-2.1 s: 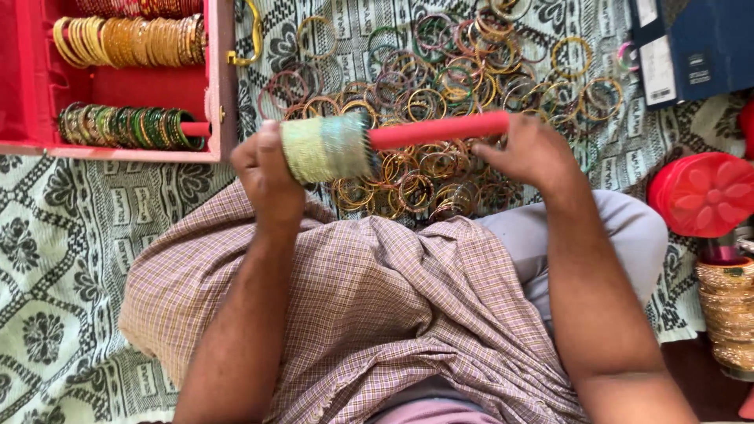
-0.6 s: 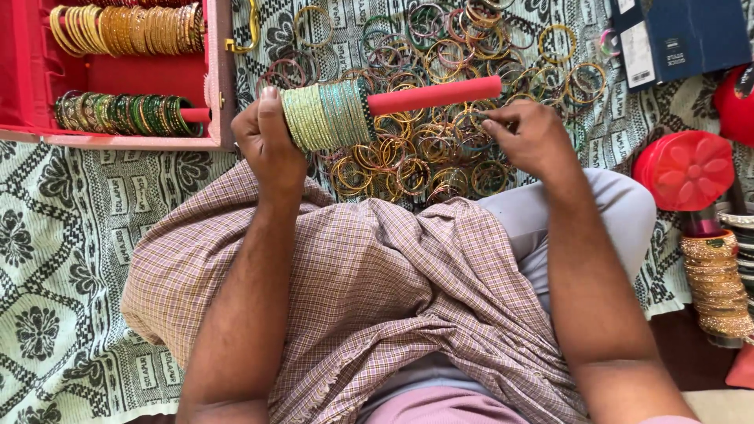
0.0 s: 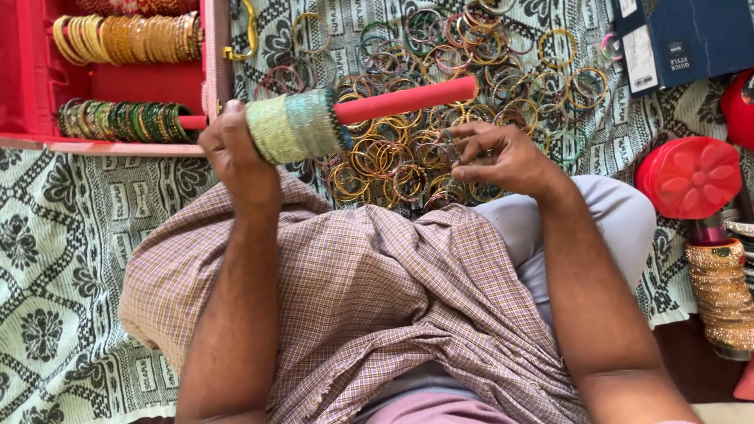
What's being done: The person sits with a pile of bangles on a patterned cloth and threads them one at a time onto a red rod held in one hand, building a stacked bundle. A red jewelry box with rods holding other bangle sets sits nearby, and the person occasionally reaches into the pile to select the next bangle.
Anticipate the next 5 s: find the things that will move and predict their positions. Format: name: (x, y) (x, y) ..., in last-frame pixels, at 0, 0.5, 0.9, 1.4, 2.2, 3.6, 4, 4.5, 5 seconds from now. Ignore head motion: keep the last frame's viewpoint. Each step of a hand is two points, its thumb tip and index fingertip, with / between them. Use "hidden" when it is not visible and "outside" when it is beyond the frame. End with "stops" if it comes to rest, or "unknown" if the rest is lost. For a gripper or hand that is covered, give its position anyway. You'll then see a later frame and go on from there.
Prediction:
red rod with stacked green bangles: (344, 114) (312, 97) (321, 100) (360, 121) (429, 157) (390, 153) (389, 166) (389, 191) (399, 172)
teal bangle: (461, 153) (473, 152) (480, 148) (509, 122) (421, 159) hidden hidden hidden hidden
left hand: (233, 112)/(240, 130) (210, 111)/(208, 114) (221, 108)/(219, 112) (259, 116)/(267, 131) (330, 140)/(337, 175) (293, 148)/(307, 180) (295, 159)/(308, 187) (302, 188)/(307, 223) (310, 176)/(312, 198)
right hand: (457, 176)/(461, 170) (469, 180)/(464, 129) (478, 180)/(487, 115) (497, 155)/(516, 83) (420, 197)/(418, 133) (444, 193)/(445, 191) (434, 215)/(439, 210) (431, 241)/(439, 237) (421, 259)/(426, 254)

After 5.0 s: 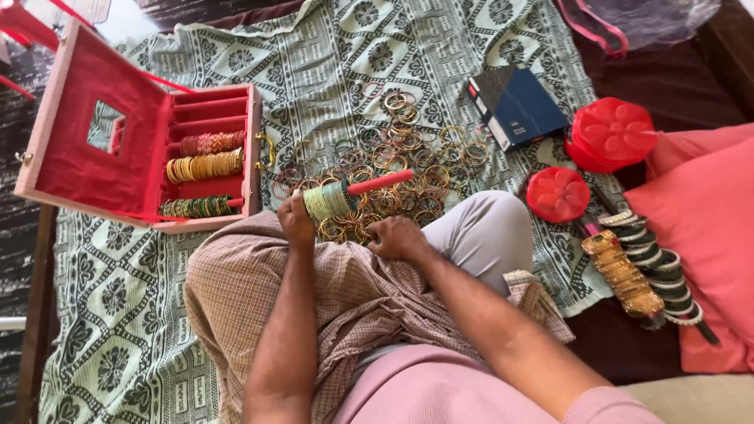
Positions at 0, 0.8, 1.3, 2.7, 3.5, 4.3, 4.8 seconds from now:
red rod with stacked green bangles: (352, 191) (333, 156) (329, 132) (366, 233) (383, 240) (352, 188) (344, 180)
dark green dotted bangle: hidden hidden (396, 150) (415, 224) (369, 238) hidden hidden
dark green dotted bangle: hidden hidden hidden hidden hidden (370, 123) (353, 135)
left hand: (297, 194)/(299, 209) (272, 159)/(273, 166) (265, 142)/(270, 158) (284, 226)/(300, 248) (299, 233)/(302, 266) (282, 181)/(289, 207) (282, 177)/(281, 201)
right hand: (371, 245)/(376, 244) (390, 166)/(396, 164) (387, 166)/(395, 167) (414, 255)/(413, 198) (371, 268)/(363, 212) (374, 158)/(373, 147) (346, 147)/(351, 144)

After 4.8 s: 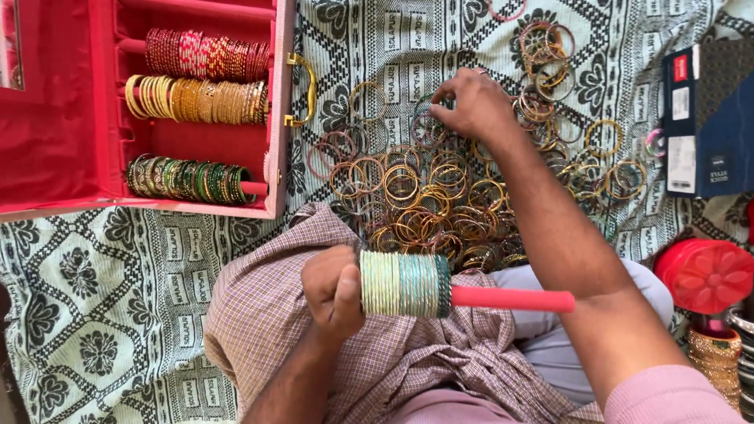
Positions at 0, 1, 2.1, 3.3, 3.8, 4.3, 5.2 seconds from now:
red rod with stacked green bangles: (455, 294) (449, 308) (463, 345) (537, 382) (576, 350) (563, 304) (514, 363)
dark green dotted bangle: (449, 104) (543, 281) outside outside hidden hidden hidden
left hand: (349, 271)/(341, 295) (348, 291)/(355, 320) (359, 336)/(377, 361) (423, 347)/(417, 369) (477, 309)/(464, 333) (486, 261)/(471, 292) (406, 319)/(410, 343)
right hand: (431, 116)/(439, 107) (539, 275)/(538, 276) outside/(683, 370) outside/(531, 352) (618, 293)/(624, 265) (629, 168)/(646, 173) (482, 224)/(500, 196)

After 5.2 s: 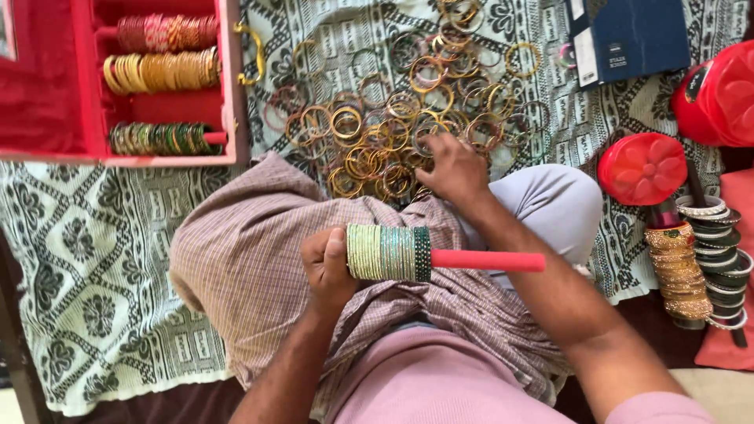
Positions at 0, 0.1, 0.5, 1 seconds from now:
red rod with stacked green bangles: (436, 258) (417, 267) (411, 266) (407, 270)
left hand: (336, 233)/(350, 261) (321, 245)/(331, 274) (312, 247)/(316, 276) (305, 254)/(311, 282)
right hand: (419, 168)/(430, 140) (423, 172)/(433, 149) (421, 164)/(429, 145) (427, 182)/(439, 176)

